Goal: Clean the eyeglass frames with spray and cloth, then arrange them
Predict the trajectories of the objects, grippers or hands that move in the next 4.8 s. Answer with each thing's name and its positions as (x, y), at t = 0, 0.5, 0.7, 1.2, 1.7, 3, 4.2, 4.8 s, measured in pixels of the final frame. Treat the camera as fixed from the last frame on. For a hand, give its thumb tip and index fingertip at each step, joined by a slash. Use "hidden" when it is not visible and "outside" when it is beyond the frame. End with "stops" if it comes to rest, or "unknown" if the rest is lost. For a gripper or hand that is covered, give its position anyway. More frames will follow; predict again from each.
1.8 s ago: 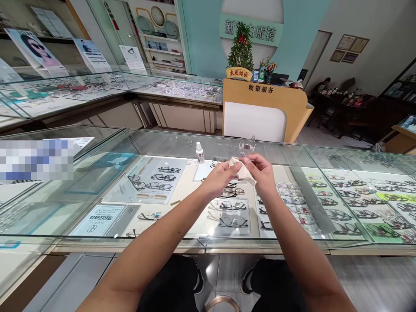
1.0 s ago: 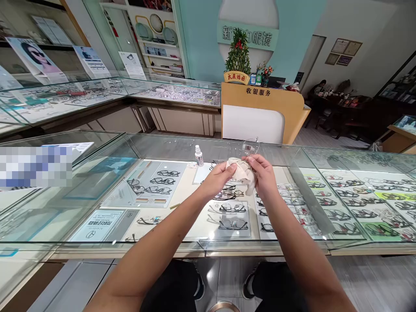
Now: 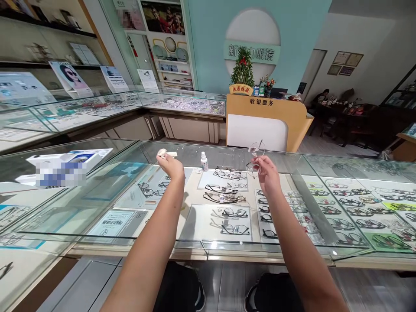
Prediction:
cream cleaning cloth: (166, 154) (174, 166) stops
thin silver-rimmed eyeglasses: (255, 158) (249, 157) (243, 172) (233, 225) (235, 267) hidden hidden hidden
left hand: (165, 156)/(163, 152) (199, 152)/(182, 135) (231, 178)/(225, 147) (234, 246)/(227, 204) (233, 283)/(231, 225) unknown
right hand: (259, 159)/(258, 161) (255, 162)/(255, 167) (253, 171)/(253, 176) (249, 231)/(251, 238) (258, 275)/(262, 285) unknown

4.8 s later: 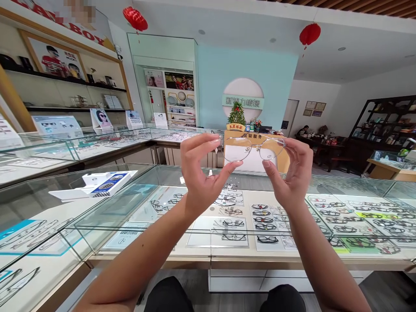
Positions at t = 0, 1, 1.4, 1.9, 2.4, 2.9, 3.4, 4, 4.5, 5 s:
thin silver-rimmed eyeglasses: (252, 149) (249, 147) (248, 146) (238, 159) (235, 165) (234, 176) (234, 179) (234, 174) (231, 176) (229, 175)
left hand: (241, 163)/(221, 145) (235, 155)/(219, 135) (239, 161)/(218, 141) (231, 164)/(222, 155) (229, 171)/(222, 166) (232, 181)/(227, 175) (234, 187)/(233, 178) (234, 183)/(234, 185) (235, 183)/(234, 186) (227, 179)/(227, 181)
right hand: (266, 164)/(284, 141) (263, 161)/(280, 140) (262, 161)/(279, 141) (247, 166)/(255, 157) (240, 171)/(246, 167) (244, 175)/(242, 176) (239, 185)/(239, 186) (237, 180)/(239, 182) stops

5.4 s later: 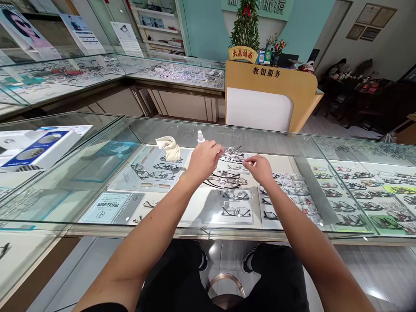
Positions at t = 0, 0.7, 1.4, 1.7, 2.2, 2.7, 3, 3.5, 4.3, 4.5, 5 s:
thin black round eyeglasses: (225, 150) (225, 150) (234, 151) (241, 144) (247, 142) (251, 161) (247, 173) (235, 157) (233, 157) (234, 156) (239, 162)
left hand: (221, 151)/(222, 154) (221, 161)/(222, 164) (220, 162)/(222, 166) (221, 162)/(222, 166) (221, 164)/(222, 168) (230, 153)/(232, 156) (249, 174)/(244, 178) (240, 160)/(237, 162) (235, 159)/(232, 164) (236, 159)/(232, 164) (244, 166)/(237, 170)
right hand: (245, 162)/(244, 164) (244, 160)/(244, 162) (248, 154)/(249, 157) (257, 148)/(256, 150) (265, 144)/(265, 147) (265, 148)/(267, 154) (256, 154)/(259, 160) (240, 162)/(241, 163) (261, 147)/(260, 150) (261, 148)/(262, 148) (243, 158)/(245, 154)

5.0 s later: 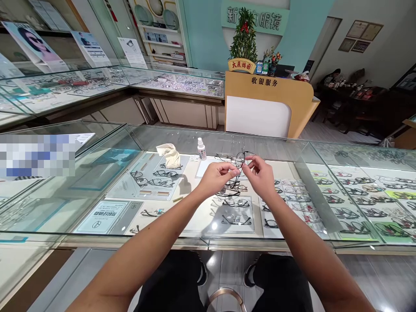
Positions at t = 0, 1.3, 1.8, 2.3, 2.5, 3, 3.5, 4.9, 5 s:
small white spray bottle: (202, 149) (202, 149) (202, 149) (202, 149) (202, 149) (202, 149) (201, 146) (223, 169) (225, 171)
thin black round eyeglasses: (239, 169) (223, 155) (236, 162) (237, 168) (238, 167) (244, 162) (249, 161) (241, 163) (244, 163)
left hand: (243, 173)/(237, 176) (225, 153)/(224, 156) (240, 167)/(237, 169) (240, 169)/(239, 173) (239, 167)/(239, 174) (207, 147)/(199, 139) (207, 149)/(205, 143) (230, 158)/(229, 174) (233, 160)/(229, 176)
right hand: (242, 165)/(244, 160) (252, 162)/(259, 153) (233, 174)/(232, 160) (234, 172)/(234, 170) (234, 171)/(237, 171) (240, 167)/(241, 168) (246, 162)/(247, 166) (241, 167)/(239, 175) (246, 163)/(244, 170)

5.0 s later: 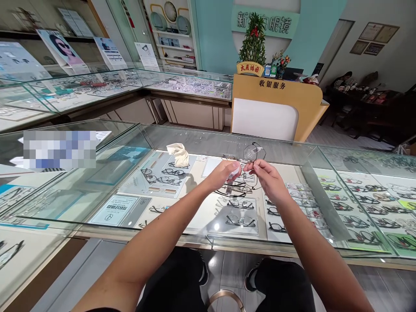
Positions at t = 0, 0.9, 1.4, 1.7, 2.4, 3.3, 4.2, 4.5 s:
cream cleaning cloth: (178, 154) (178, 154) (178, 154) (178, 154) (176, 149) (220, 149) (232, 175) (234, 177)
small white spray bottle: (235, 171) (200, 142) (200, 148) stops
thin black round eyeglasses: (252, 165) (272, 157) (272, 157) (271, 156) (269, 158) stops
left hand: (241, 161)/(237, 177) (207, 146)/(205, 143) (207, 151)/(206, 148) (209, 153)/(206, 149) (183, 156)/(178, 148) (217, 139)/(219, 142) (233, 164)/(230, 166) (235, 171)/(242, 155)
right hand: (254, 165)/(251, 172) (275, 154)/(271, 159) (274, 154)/(271, 159) (274, 155)/(271, 160) (273, 156)/(270, 160) (273, 157)/(269, 164) stops

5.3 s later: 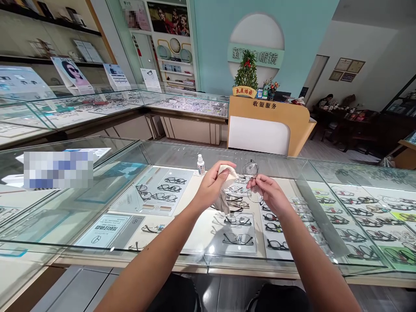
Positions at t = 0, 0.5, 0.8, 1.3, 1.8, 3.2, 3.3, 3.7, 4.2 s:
cream cleaning cloth: (226, 183) (234, 183) (235, 184) (234, 185) (235, 185) (243, 181) (243, 181) (239, 178) (238, 180)
thin black round eyeglasses: (252, 178) (245, 186) (243, 186) (243, 186) (244, 187) (239, 189) stops
left hand: (231, 169)/(234, 169) (239, 178)/(232, 182) (238, 178)/(217, 188) (239, 178)/(235, 178) (239, 178)/(232, 188) (242, 180)/(237, 183) (242, 181)/(238, 183) (238, 176)/(239, 181) (244, 184)/(241, 183)
right hand: (255, 179)/(255, 187) (244, 189)/(245, 198) (243, 190)/(246, 199) (243, 191)/(245, 200) (243, 190)/(244, 199) (239, 192)/(235, 193) (238, 193)/(236, 193) (243, 185)/(241, 190) (242, 189)/(238, 193)

